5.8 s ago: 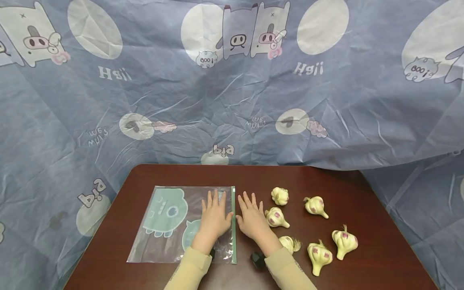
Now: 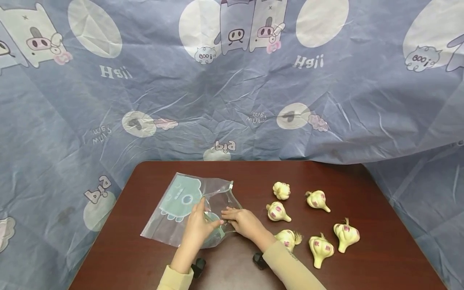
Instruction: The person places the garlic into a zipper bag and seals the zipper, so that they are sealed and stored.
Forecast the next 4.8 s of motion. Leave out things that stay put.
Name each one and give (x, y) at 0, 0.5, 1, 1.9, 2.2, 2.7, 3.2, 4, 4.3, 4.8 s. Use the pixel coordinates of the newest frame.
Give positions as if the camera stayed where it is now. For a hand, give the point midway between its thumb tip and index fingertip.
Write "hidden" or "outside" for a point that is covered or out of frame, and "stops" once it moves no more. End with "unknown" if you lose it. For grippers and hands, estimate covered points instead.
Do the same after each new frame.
clear zipper bag with green cartoon print: (190, 210) (189, 212) (189, 218) (187, 220) (188, 219) (189, 218) stops
left hand: (218, 210) (221, 209) (222, 210) (218, 205) (214, 202) (209, 200) (214, 203) (224, 210) (232, 219) (233, 220)
right hand: (230, 218) (235, 223) (238, 219) (237, 219) (245, 226) (245, 226) (243, 219) (238, 220) (240, 220) (240, 216)

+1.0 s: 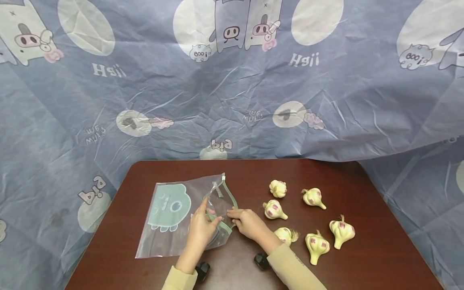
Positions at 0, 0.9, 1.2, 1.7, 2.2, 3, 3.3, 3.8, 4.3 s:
left hand: (219, 209) (215, 204) (210, 201) (206, 199) (211, 202) (220, 209) (229, 218) (230, 219) (226, 217)
right hand: (235, 218) (234, 218) (241, 225) (242, 225) (240, 217) (235, 219) (237, 218) (237, 215) (253, 200)

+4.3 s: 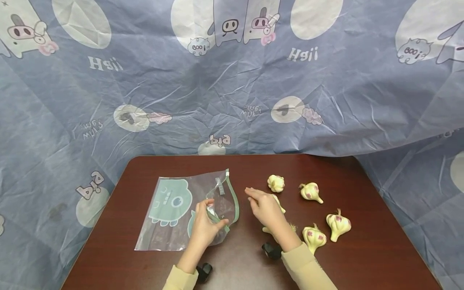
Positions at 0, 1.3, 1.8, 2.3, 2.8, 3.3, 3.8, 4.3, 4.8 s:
garlic bulb with purple marks: (281, 230) (281, 230) (279, 230) (274, 221) (244, 199) (228, 203) (222, 207) stops
right hand: (252, 195) (286, 225) (283, 228) (279, 220) (248, 197) (231, 201) (225, 206) stops

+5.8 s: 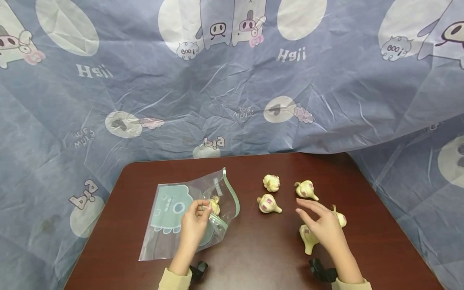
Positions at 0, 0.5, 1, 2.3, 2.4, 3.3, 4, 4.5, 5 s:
garlic bulb with purple marks: (308, 236) (308, 236) (308, 236) (311, 235) (310, 233) (235, 193) (222, 208) (219, 211) (219, 211)
right hand: (302, 206) (325, 228) (327, 234) (312, 231) (312, 228) (236, 191) (222, 208) (223, 213) (225, 215)

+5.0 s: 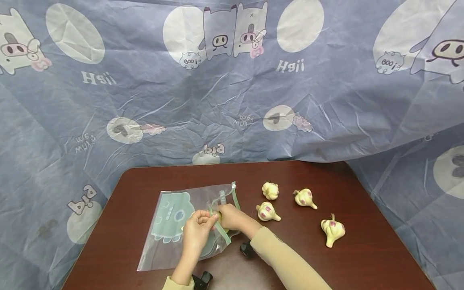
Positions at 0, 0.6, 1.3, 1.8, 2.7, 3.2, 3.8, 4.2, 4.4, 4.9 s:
garlic bulb with purple marks: (267, 212) (267, 212) (267, 212) (268, 211) (267, 211) (268, 210) (240, 200) (223, 212) (221, 217) (218, 221)
right hand: (224, 221) (231, 206) (276, 201) (272, 208) (270, 209) (272, 208) (244, 200) (224, 214) (222, 219) (221, 225)

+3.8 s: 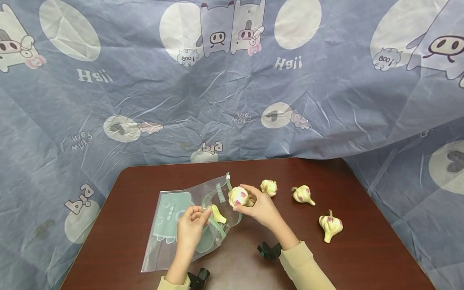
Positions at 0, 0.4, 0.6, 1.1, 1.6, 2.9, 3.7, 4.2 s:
garlic bulb with purple marks: (239, 197) (222, 210) (220, 215) (217, 219) hidden (212, 224) stops
left hand: (212, 211) (213, 212) (215, 213) (219, 215) (221, 217) (215, 218) stops
right hand: (242, 197) (223, 212) (221, 216) (220, 223) unknown

